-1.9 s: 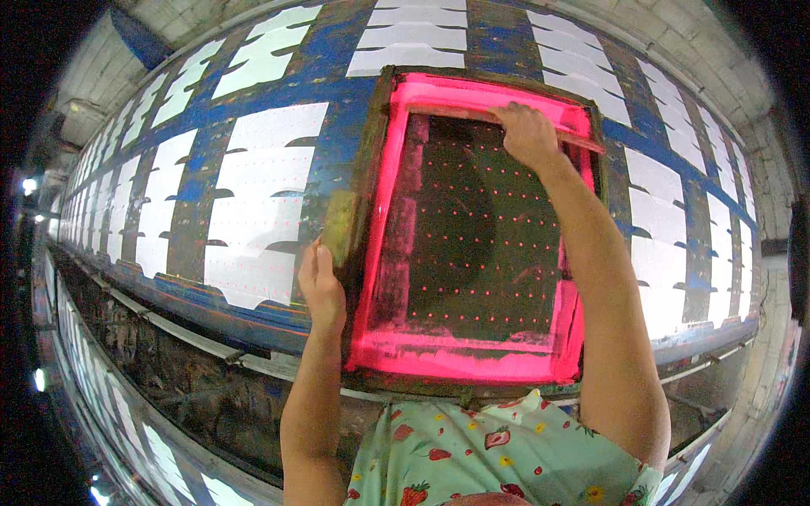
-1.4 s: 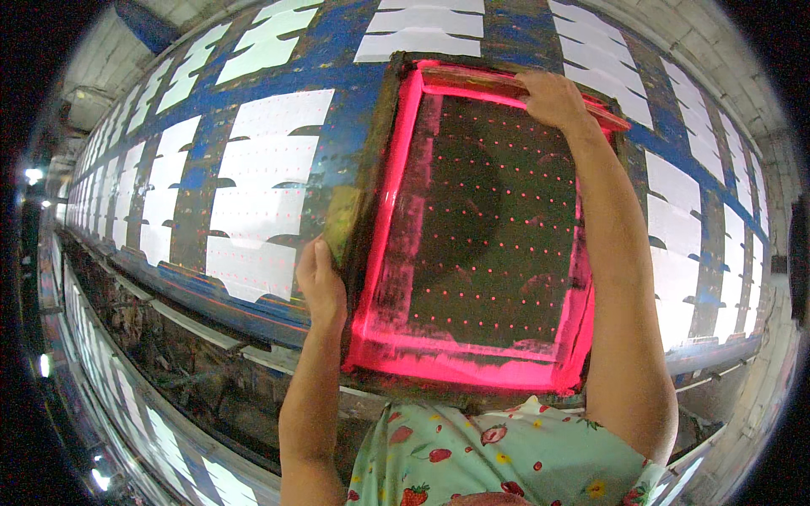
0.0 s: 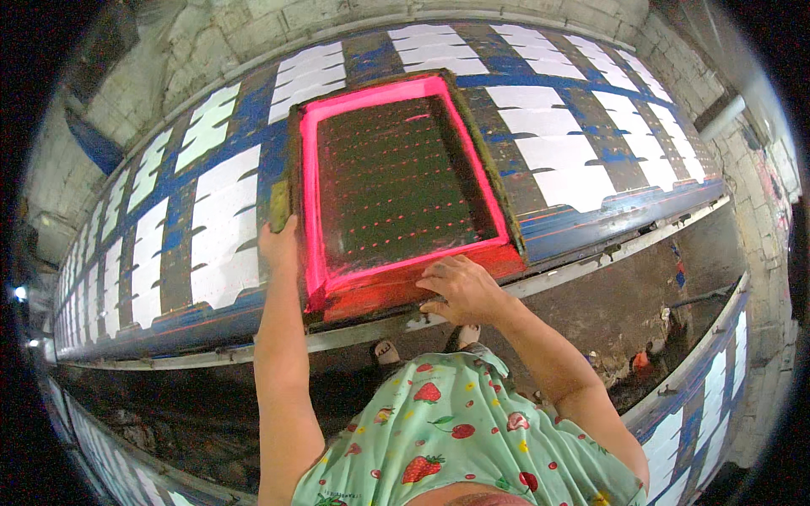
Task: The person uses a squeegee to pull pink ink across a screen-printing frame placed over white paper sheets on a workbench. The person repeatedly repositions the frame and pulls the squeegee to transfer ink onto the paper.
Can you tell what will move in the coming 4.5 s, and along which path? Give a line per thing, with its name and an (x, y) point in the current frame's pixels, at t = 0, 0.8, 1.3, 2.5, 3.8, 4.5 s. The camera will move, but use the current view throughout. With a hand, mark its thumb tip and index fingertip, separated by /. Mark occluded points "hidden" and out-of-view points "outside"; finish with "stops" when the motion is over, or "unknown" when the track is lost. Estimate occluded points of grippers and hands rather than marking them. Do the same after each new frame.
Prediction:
wooden screen-printing frame with pink ink: (395, 187) (394, 184) (412, 169) (561, 147) (557, 156) (547, 152)
red ink-stained squeegee: (424, 283) (422, 292) (439, 279) (594, 234) (598, 222) (526, 102)
left hand: (294, 218)/(280, 221) (289, 221)/(280, 225) (290, 214)/(285, 213) (477, 171)/(458, 170) (481, 163)/(460, 165) (476, 176)/(458, 174)
right hand: (428, 307)/(425, 281) (512, 236)/(512, 228) (536, 222)/(530, 224) (634, 202)/(631, 197) (605, 228)/(590, 212) (527, 106)/(515, 97)

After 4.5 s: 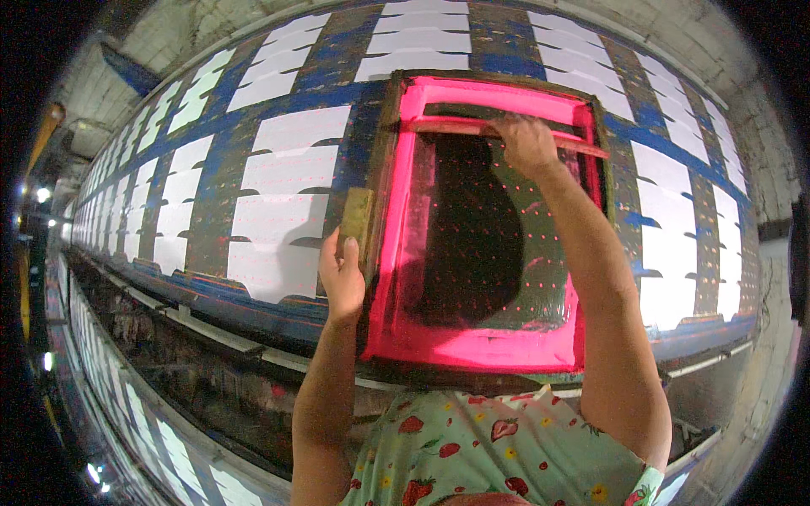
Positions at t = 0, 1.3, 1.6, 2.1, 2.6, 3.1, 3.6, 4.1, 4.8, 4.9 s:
wooden screen-printing frame with pink ink: (489, 221) (494, 229) (499, 237) (499, 223) (505, 229) (505, 230) (561, 229) (658, 247) (650, 244) (651, 246)
red ink-stained squeegee: (506, 133) (511, 268) (498, 350) (500, 370) (484, 352) (491, 365) (544, 364) (640, 356) (660, 354) (670, 356)
left hand: (350, 239)/(342, 225) (357, 226)/(350, 216) (371, 221)/(349, 210) (367, 219)/(348, 214) (357, 220)/(344, 214) (357, 233)/(344, 225) (392, 221)/(367, 213) (566, 248)/(543, 234) (596, 253)/(582, 241) (595, 252)/(580, 241)
right hand: (504, 140)/(492, 122) (507, 271)/(497, 261) (502, 355)/(489, 334) (497, 393)/(506, 366) (594, 334)/(595, 318) (601, 332)/(598, 323) (641, 325)/(637, 316) (687, 323)/(692, 309) (691, 349)/(699, 332) (681, 363)/(687, 346)

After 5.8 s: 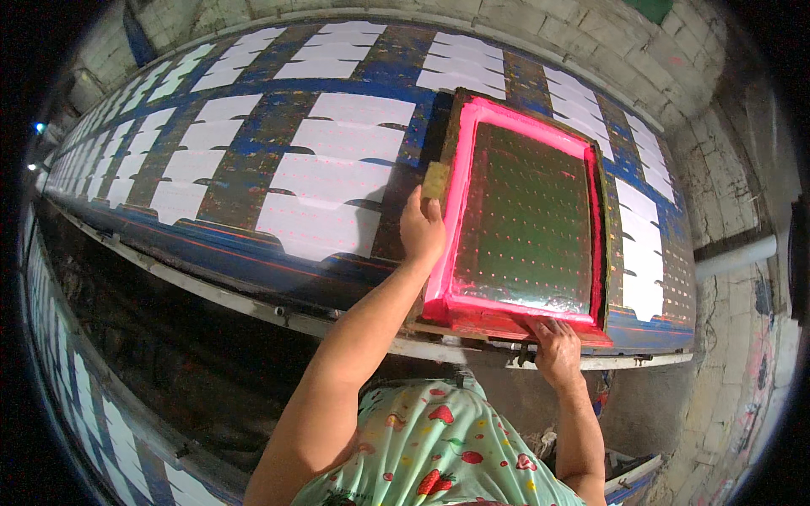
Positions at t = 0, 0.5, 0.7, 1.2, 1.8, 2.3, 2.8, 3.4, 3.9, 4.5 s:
wooden screen-printing frame with pink ink: (528, 218) (530, 216) (525, 215) (517, 211) (523, 219) (528, 231) (522, 226) (530, 227) (534, 223) (599, 236)
red ink-stained squeegee: (529, 330) (535, 224) (535, 175) (533, 130) (540, 194) (533, 310) (540, 332) (511, 333) (524, 336) (591, 331)
left hand: (434, 201)/(419, 188) (423, 206)/(412, 191) (416, 209)/(404, 195) (409, 212)/(398, 199) (412, 204)/(403, 192) (435, 200)/(408, 186) (425, 201)/(410, 195) (411, 203)/(397, 198) (415, 207)/(404, 200) (503, 211)/(491, 201)
right hand: (544, 343)/(531, 318) (542, 233)/(531, 216) (541, 183)/(530, 168) (539, 135)/(530, 125) (546, 198)/(538, 190) (538, 314)/(529, 300) (533, 357)/(535, 329) (590, 323)/(585, 316) (606, 321)/(598, 317) (644, 315)/(639, 311)

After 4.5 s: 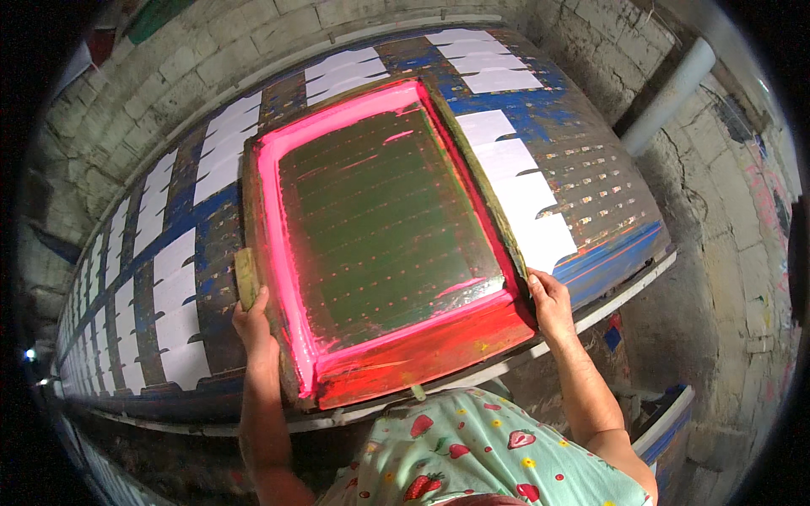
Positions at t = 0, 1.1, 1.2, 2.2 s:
wooden screen-printing frame with pink ink: (382, 235) (489, 217) (490, 217) (489, 201)
red ink-stained squeegee: (428, 353) (556, 310) (556, 310) (543, 299)
left hand: (262, 290)/(257, 283) (392, 262)/(377, 258) (394, 261)/(378, 257) (376, 201)/(378, 216)
right hand: (530, 278)/(526, 271) (591, 298)/(585, 276) (585, 313)/(577, 292) (558, 301)/(534, 285)

